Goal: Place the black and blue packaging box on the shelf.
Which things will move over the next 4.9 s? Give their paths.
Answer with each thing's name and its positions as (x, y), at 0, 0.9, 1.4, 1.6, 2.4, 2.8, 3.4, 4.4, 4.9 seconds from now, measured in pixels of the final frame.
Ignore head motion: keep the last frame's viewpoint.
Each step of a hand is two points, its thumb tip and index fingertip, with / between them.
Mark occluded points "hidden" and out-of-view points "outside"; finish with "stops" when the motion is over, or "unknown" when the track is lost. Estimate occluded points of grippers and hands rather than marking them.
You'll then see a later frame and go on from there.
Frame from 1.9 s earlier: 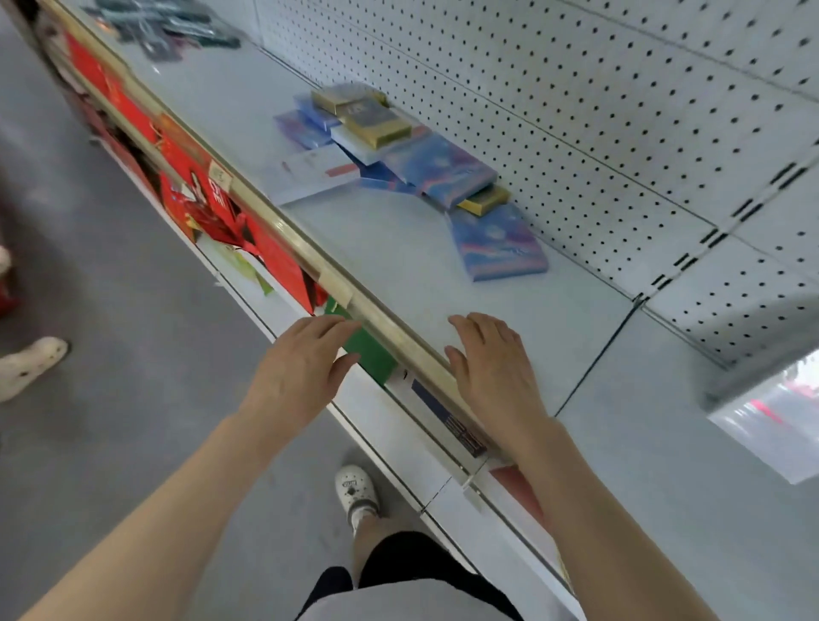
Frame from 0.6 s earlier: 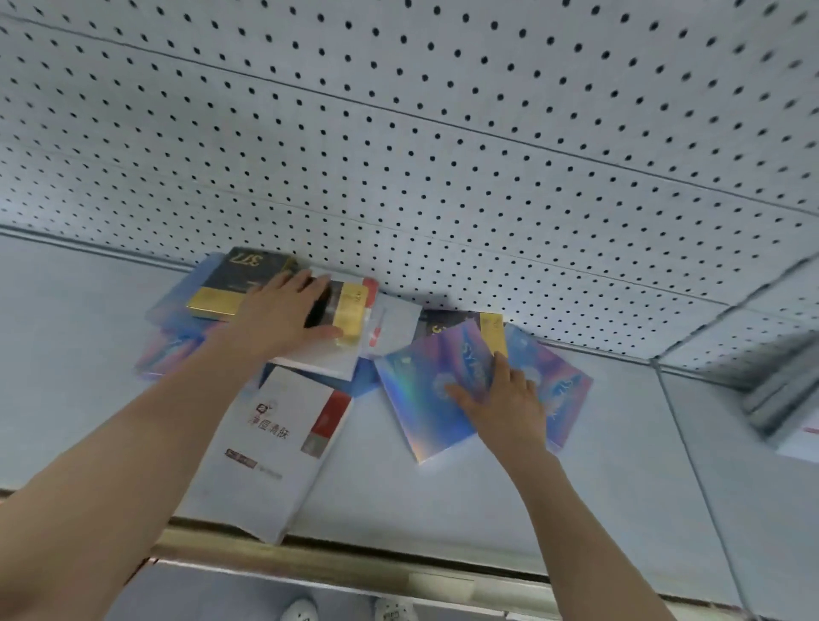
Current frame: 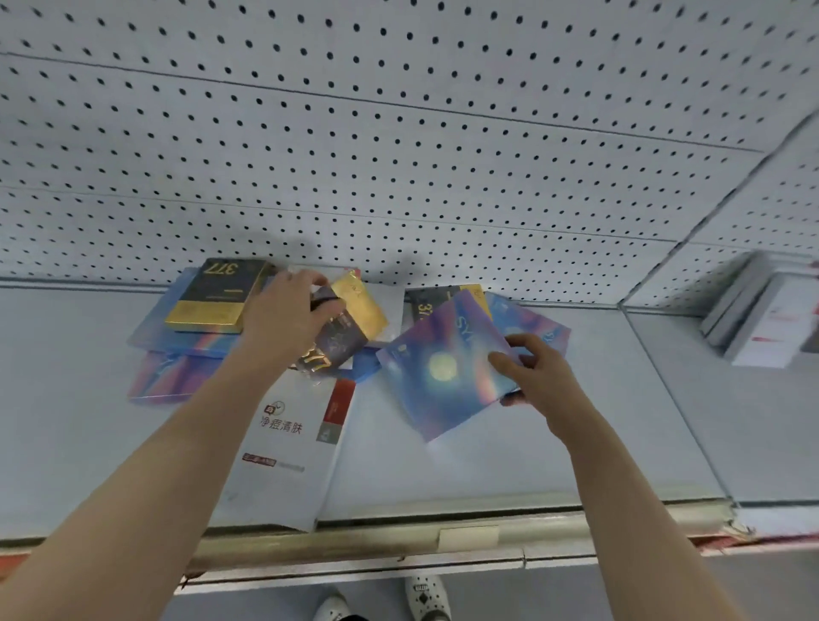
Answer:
black and gold 377 box: (340, 325) (732, 483) outside outside outside outside outside stops
iridescent blue SYRINX box: (447, 365) outside outside outside outside outside outside outside outside
left hand: (340, 298)/(318, 280) (753, 469)/(734, 446) outside outside outside outside outside outside outside
right hand: (491, 355)/(496, 348) outside outside outside outside outside outside outside outside

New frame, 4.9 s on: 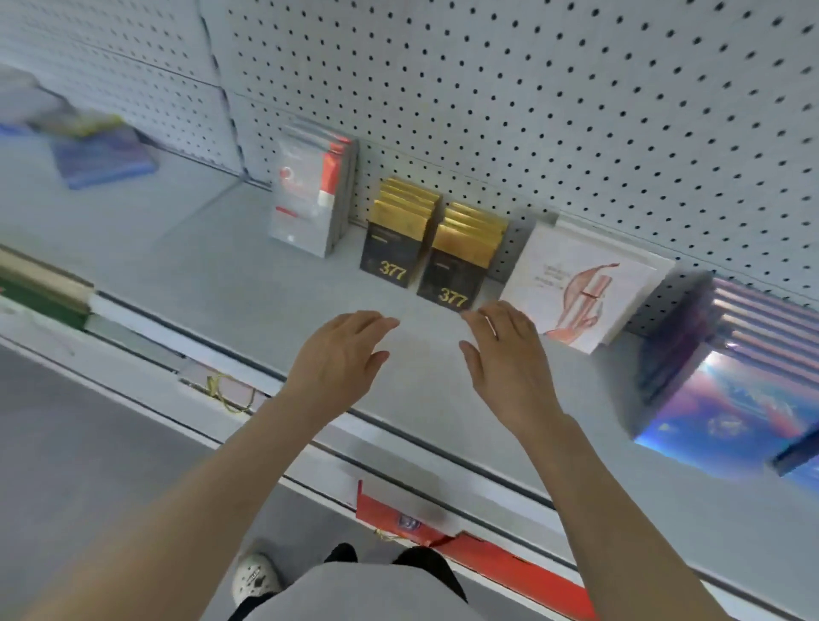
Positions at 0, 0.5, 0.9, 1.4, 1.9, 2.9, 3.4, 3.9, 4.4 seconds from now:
black and gold 377 box: (79, 124) (79, 124) (79, 124) (79, 124) (88, 130) (70, 158) (61, 156) (119, 216) (244, 329)
iridescent blue SYRINX box: (104, 156) (104, 156) (104, 156) (96, 153) (120, 182) (125, 166) (109, 155) (156, 246) (293, 412)
left hand: (382, 356)/(390, 323) (64, 350)/(72, 319) outside outside (61, 134)/(66, 116) (32, 147)/(18, 116) outside/(10, 114) (49, 166)/(63, 129) (188, 303)/(191, 251)
right hand: (468, 342)/(471, 318) (172, 327)/(180, 303) (91, 243)/(99, 222) (60, 160)/(98, 161) (89, 187)/(150, 166) (93, 151)/(139, 145) (81, 135)/(96, 136) (114, 208)/(138, 217) (276, 424)/(285, 423)

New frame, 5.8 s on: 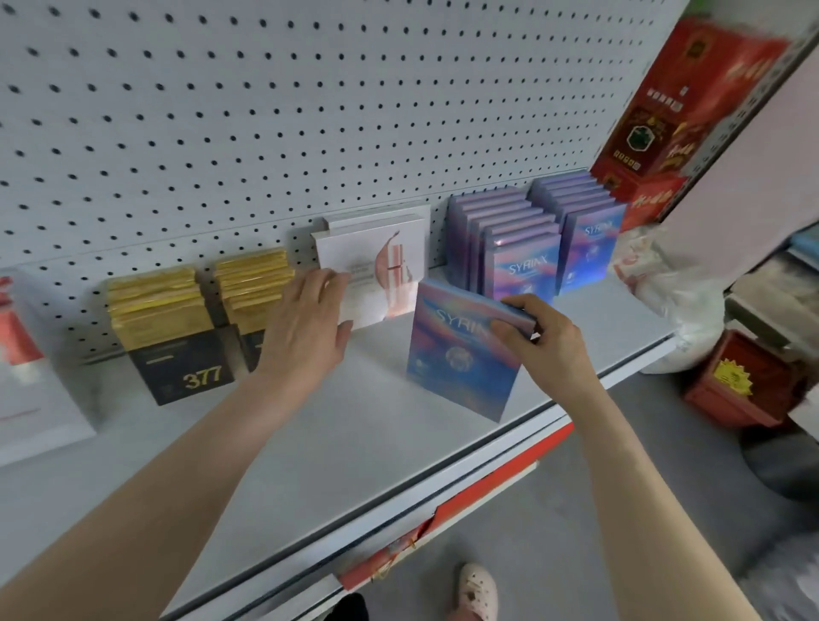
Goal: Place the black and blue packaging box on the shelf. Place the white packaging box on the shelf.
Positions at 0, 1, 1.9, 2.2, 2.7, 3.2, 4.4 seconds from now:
black and gold 377 box: (260, 330) (281, 334) stops
iridescent blue SYRINX box: (465, 351) (599, 267) (599, 253) stops
left hand: (344, 324)/(340, 279) (523, 286)/(539, 236) (529, 287)/(525, 256) (452, 397)/(436, 366) outside outside unknown
right hand: (497, 324)/(499, 311) (623, 245)/(623, 222) (588, 264)/(584, 238) (517, 343)/(501, 323) (257, 609)/(237, 574) outside unknown

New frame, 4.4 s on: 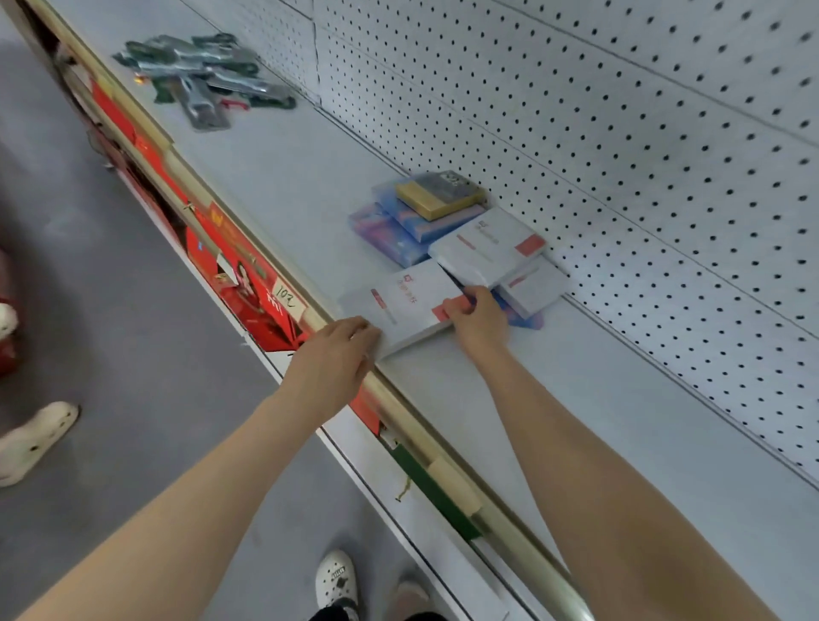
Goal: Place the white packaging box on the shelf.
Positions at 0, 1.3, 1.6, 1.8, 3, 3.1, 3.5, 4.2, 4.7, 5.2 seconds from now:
white box with red label: (403, 307) (593, 391) (617, 462) outside hidden hidden hidden hidden hidden outside
white box with red label: (486, 246) (484, 305) (471, 334) (485, 402) hidden hidden hidden outside outside outside
left hand: (363, 366)/(371, 340) (465, 293)/(465, 281) (441, 319)/(453, 298) (450, 379)/(472, 356) unknown
right hand: (448, 301)/(460, 295) (643, 385)/(641, 390) (694, 460)/(707, 462) outside unknown

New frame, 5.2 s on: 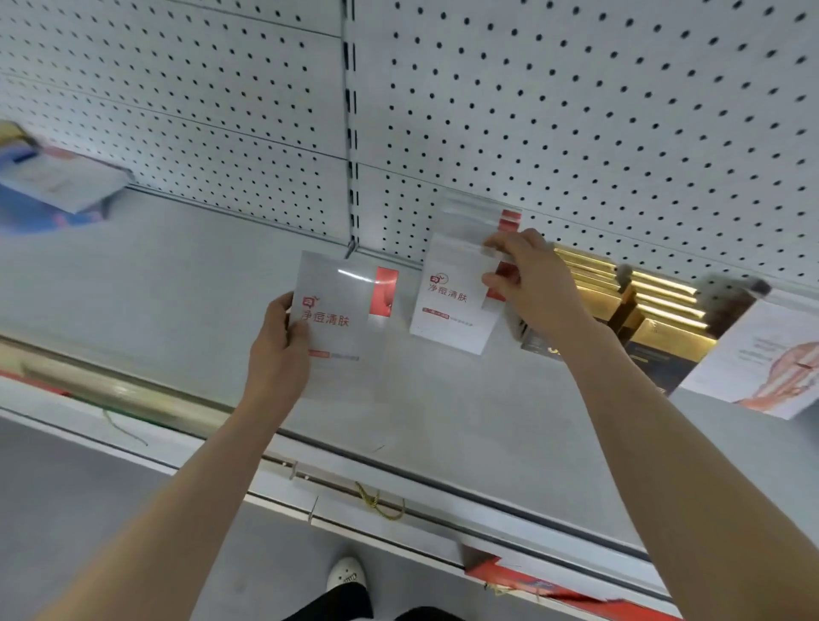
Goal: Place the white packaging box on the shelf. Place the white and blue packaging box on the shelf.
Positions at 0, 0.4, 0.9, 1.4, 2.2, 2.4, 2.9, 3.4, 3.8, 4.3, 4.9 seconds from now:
white box with red label: (343, 327) (361, 325) (459, 315) (462, 302) stops
white box with red label: (64, 178) (64, 178) (64, 178) (64, 178) (64, 178) (64, 178) (64, 178) (57, 180) (80, 196) (108, 200) (120, 205)
iridescent blue SYRINX box: (38, 213) (38, 213) (38, 213) (38, 213) (38, 213) (38, 213) (38, 213) (38, 213) (38, 213) (79, 208) (73, 258)
left hand: (292, 327)/(299, 295) (312, 325)/(322, 295) (396, 343)/(393, 304) (408, 367)/(419, 326) (164, 363)/(173, 335) (27, 349)/(39, 322) outside outside outside/(14, 206) (55, 206)/(49, 168) (39, 233)/(38, 212)
right hand: (488, 275)/(488, 244) (483, 267)/(485, 229) (481, 284)/(469, 267) (486, 285)/(485, 245) (270, 306)/(268, 283) (157, 315)/(166, 295) (88, 212)/(96, 196) (54, 197)/(86, 197) (40, 202)/(102, 168) (106, 180)/(126, 187) (120, 184)/(141, 190)

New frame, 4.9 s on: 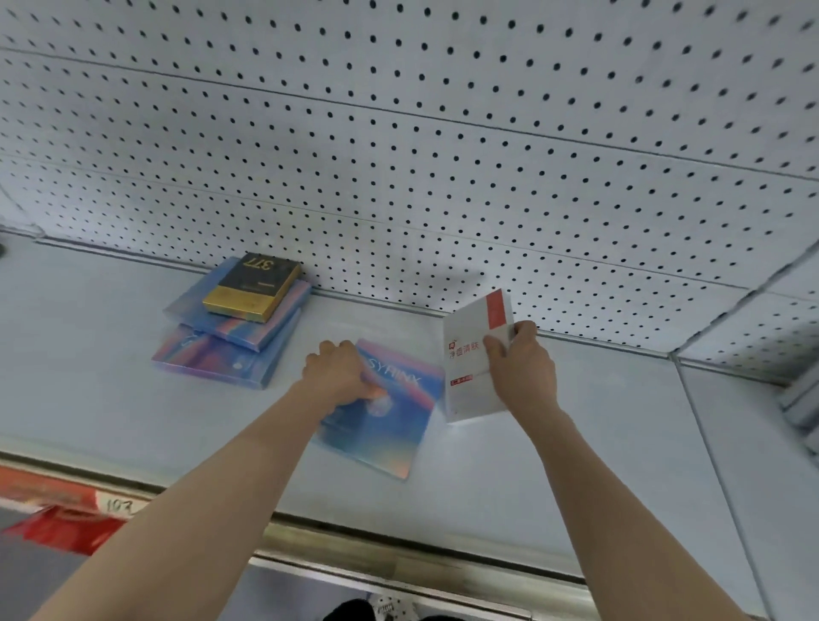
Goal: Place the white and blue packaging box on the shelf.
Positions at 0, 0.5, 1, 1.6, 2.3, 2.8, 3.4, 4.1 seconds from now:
white box with red label: (477, 356) (508, 425) (537, 467) (692, 612) outside outside outside outside
iridescent blue SYRINX box: (383, 407) (402, 438) (437, 444) (506, 492) outside outside outside outside
left hand: (382, 395)/(350, 362) (386, 437)/(347, 403) (401, 430)/(396, 389) (464, 465)/(479, 417) outside outside outside outside
right hand: (494, 337)/(510, 339) (527, 410)/(547, 409) (560, 446)/(579, 445) outside outside outside outside outside

